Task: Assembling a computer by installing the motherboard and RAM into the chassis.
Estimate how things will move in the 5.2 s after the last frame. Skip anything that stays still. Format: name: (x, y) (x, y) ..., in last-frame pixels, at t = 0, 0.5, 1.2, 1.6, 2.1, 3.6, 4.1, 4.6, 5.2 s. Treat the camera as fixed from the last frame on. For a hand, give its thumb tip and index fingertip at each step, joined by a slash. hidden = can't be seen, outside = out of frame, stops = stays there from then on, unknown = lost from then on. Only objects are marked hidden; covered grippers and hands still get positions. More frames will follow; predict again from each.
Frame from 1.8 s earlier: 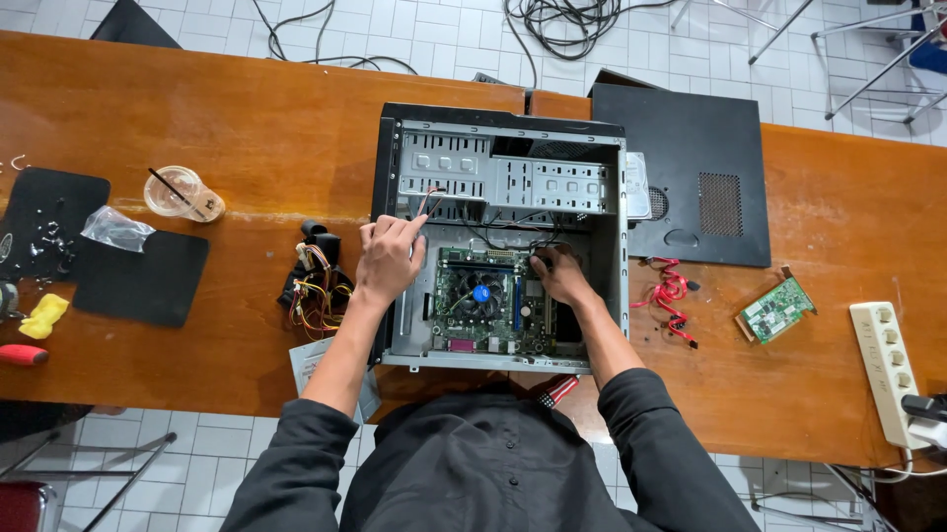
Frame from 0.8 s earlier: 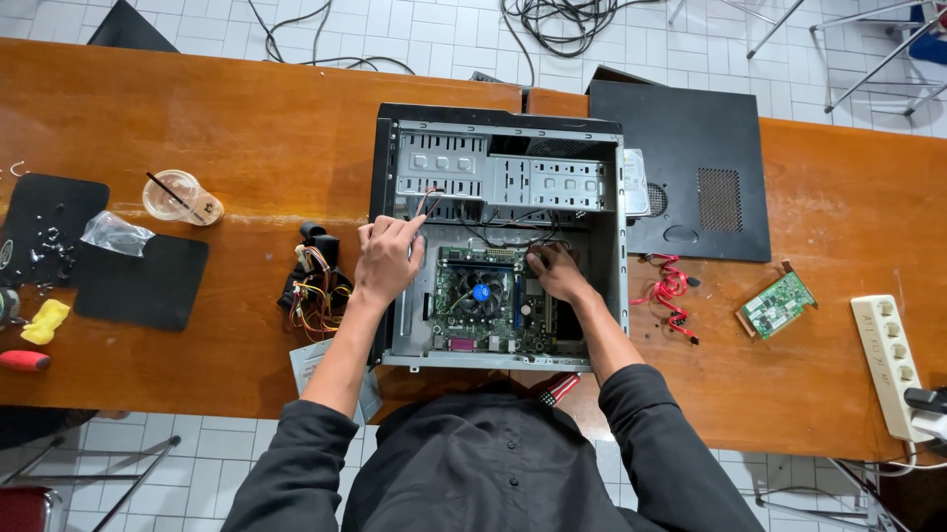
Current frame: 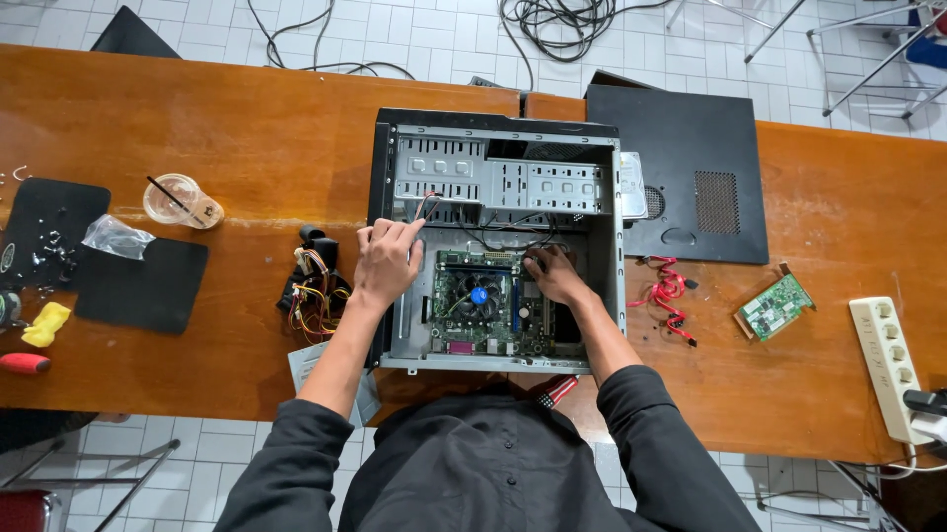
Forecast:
green motherboard with CPU fan: (488, 304) (491, 306) (491, 305) (491, 307) (496, 306) (527, 318) (530, 319) (531, 322) (524, 317)
left hand: (418, 243)/(422, 225) (435, 266)/(444, 250) (426, 277)/(447, 251) (423, 281)/(446, 253) (423, 279)/(446, 253) (508, 328)/(509, 319) stops
right hand: (527, 258)/(527, 253) (535, 256)/(532, 253) (533, 253)/(527, 256) (533, 254)/(530, 256) (530, 279)/(539, 263) (671, 362)/(677, 358) (668, 349)/(674, 346) (674, 342)/(681, 343) (645, 296)/(672, 298)

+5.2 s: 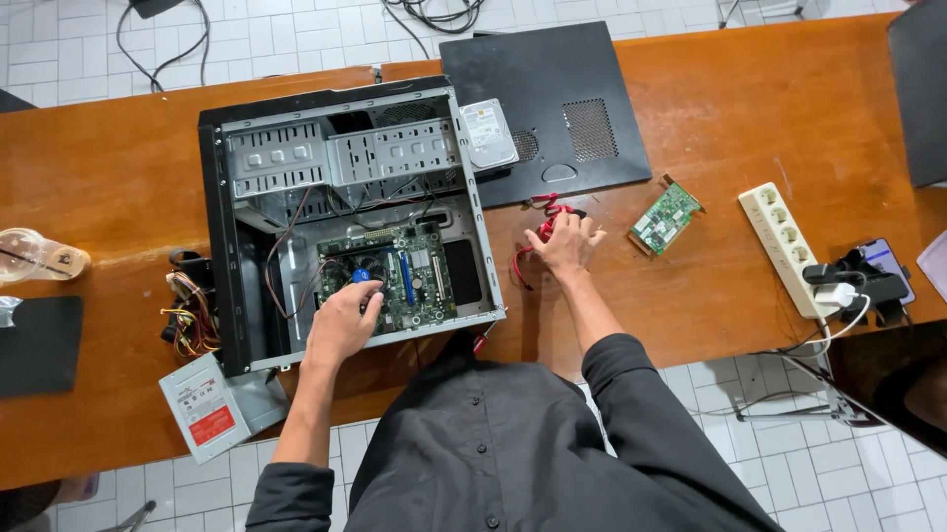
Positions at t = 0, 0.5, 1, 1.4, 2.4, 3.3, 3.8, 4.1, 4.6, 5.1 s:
bunch of red SATA cables: (545, 232) (564, 221) (583, 186) (574, 186) (581, 196) stops
screwdriver with red, black and white handle: (479, 341) (479, 341) (479, 341) (479, 341) (479, 341) (479, 341) (479, 341) (479, 341) (500, 341) (524, 340)
small screw: hidden hidden hidden hidden (581, 257) (510, 284) (476, 308) (456, 308) (407, 289) (398, 288)
left hand: (378, 297)/(381, 287) (378, 297)/(381, 287) (378, 297)/(380, 286) (376, 297)/(379, 285) (380, 297)/(381, 283) (455, 300)/(458, 287) (477, 308)/(477, 304) (449, 300)/(451, 292) (403, 291)/(407, 290) (391, 287)/(398, 290)
right hand: (530, 234)/(557, 230) (558, 222)/(571, 221) (590, 195)/(597, 184) (580, 201)/(589, 186) (581, 249)/(583, 247) (511, 279)/(509, 280) (512, 303)/(481, 312) (491, 312)/(460, 314) (472, 352)/(458, 348) (472, 339)/(466, 336)

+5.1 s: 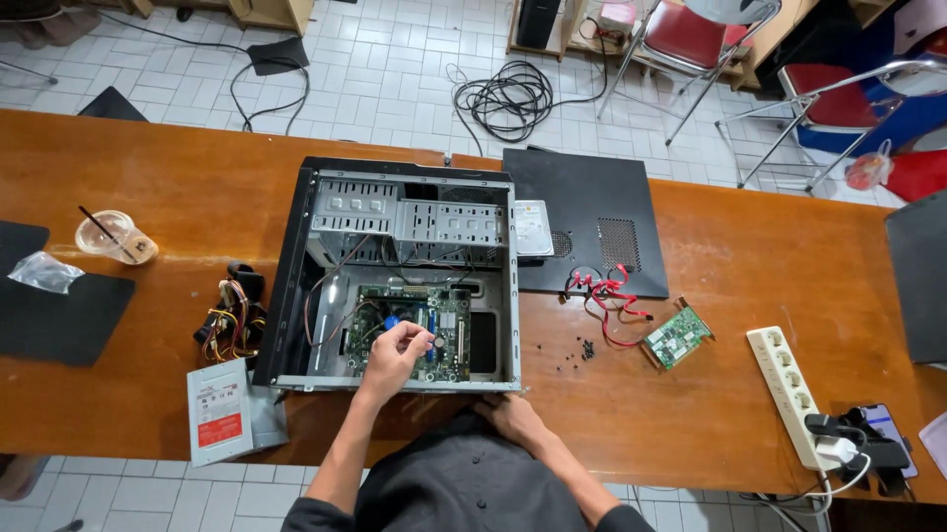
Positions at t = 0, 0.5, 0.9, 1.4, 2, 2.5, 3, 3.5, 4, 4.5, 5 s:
screwdriver with red, black and white handle: (532, 420) (554, 426) (563, 359) (536, 350) (529, 359) (527, 359) (524, 357) (528, 353) (439, 357) (388, 339) (380, 333)
small screw: (432, 338) (440, 340) (468, 365) (465, 353) (458, 353) (458, 351) (456, 342) (458, 345) (378, 317) (325, 291) (316, 279)
left hand: (427, 336)/(431, 341) (427, 335)/(435, 334) (459, 357)/(466, 357) (458, 357)/(462, 360) (456, 356)/(460, 357) (455, 353)/(460, 354) (455, 346)/(460, 343) (454, 348)/(460, 346) (369, 317)/(381, 313) (320, 294)/(332, 287) (315, 285)/(324, 278)
right hand: (479, 409)/(472, 405) (564, 439)/(562, 424) (544, 383)/(548, 371) (525, 356)/(528, 342) (519, 363)/(521, 350) (516, 363)/(520, 349) (508, 359)/(519, 349) (521, 356)/(546, 343) (445, 367)/(459, 353) (398, 350)/(403, 343) (386, 344)/(397, 335)

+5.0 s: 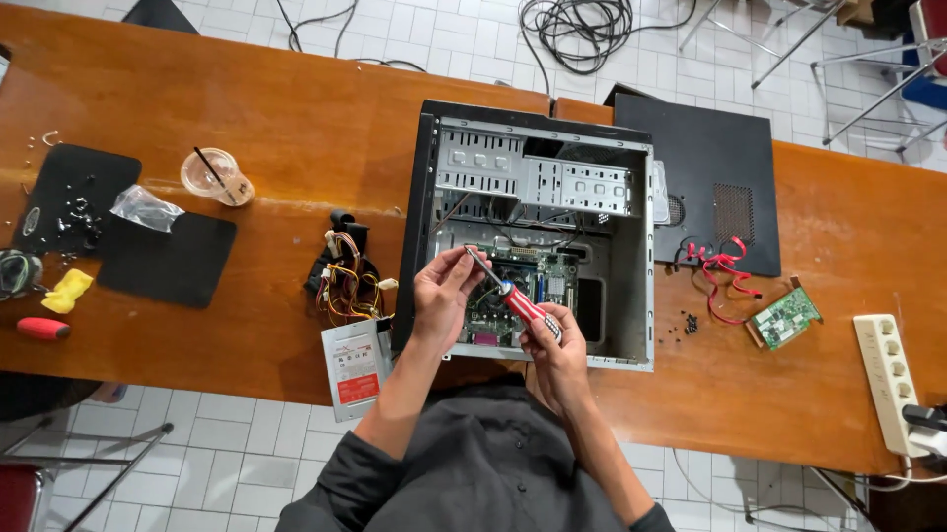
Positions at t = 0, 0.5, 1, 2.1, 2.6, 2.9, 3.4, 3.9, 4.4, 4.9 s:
screwdriver with red, black and white handle: (521, 304) (557, 253) (525, 234) (506, 221) (496, 228) (496, 227) (491, 230) (487, 234) stops
small screw: (468, 248) (492, 229) (476, 234) (468, 229) hidden hidden hidden hidden hidden hidden
left hand: (468, 255)/(473, 246) (433, 275)/(437, 266) (485, 301)/(471, 295) (500, 319)/(496, 282) stops
right hand: (534, 319)/(539, 308) (565, 263)/(579, 249) (530, 244)/(540, 224) (506, 227)/(515, 209) (493, 237)/(496, 217) (494, 234)/(497, 215) (485, 242)/(490, 219) (482, 245)/(486, 225) stops

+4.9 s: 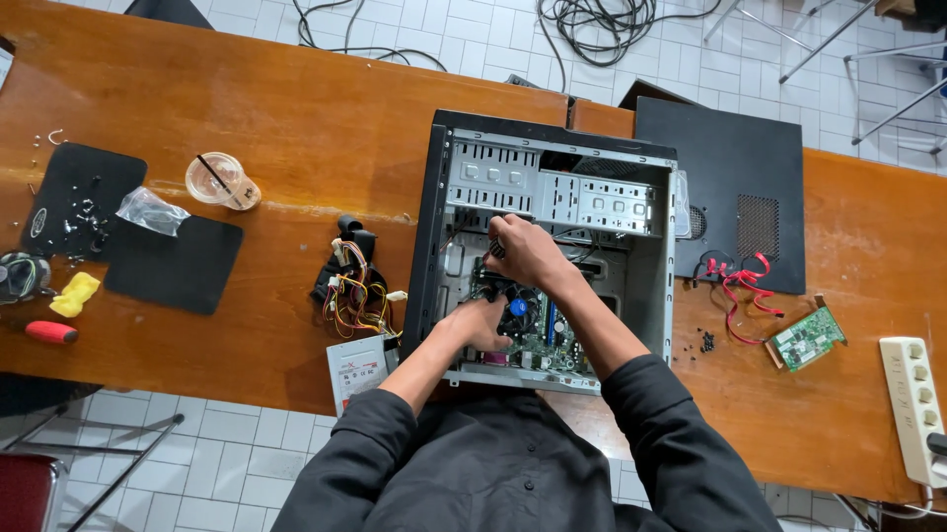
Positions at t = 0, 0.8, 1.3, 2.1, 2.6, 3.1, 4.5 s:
left hand: (510, 343)/(504, 299) (510, 344)/(503, 301) (514, 345)/(499, 308) (518, 345)/(501, 311) (511, 327)/(497, 302) (495, 292)/(472, 270) (474, 257)/(464, 224)
right hand: (491, 263)/(493, 240) (489, 264)/(487, 245) (472, 252)/(486, 237) (478, 257)/(477, 235) (478, 261)/(479, 242) (474, 261)/(490, 242) (489, 245)/(490, 237)

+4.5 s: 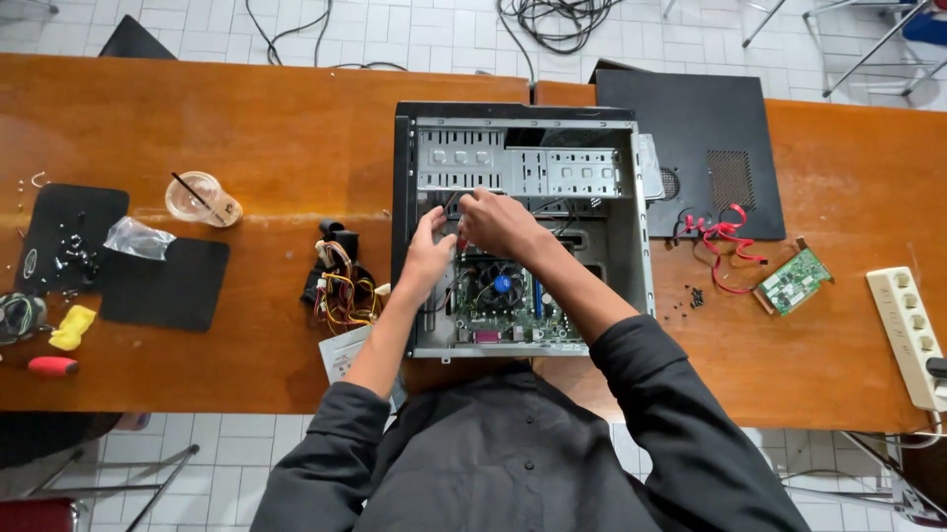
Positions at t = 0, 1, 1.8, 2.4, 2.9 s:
left hand: (453, 237)/(441, 208) (441, 242)/(448, 262) (440, 233)/(452, 255) (437, 236)/(454, 253) (432, 235)/(454, 256)
right hand: (467, 224)/(467, 217) (444, 237)/(460, 216) (435, 234)/(456, 223) (435, 243)/(445, 221) (434, 230)/(449, 223)

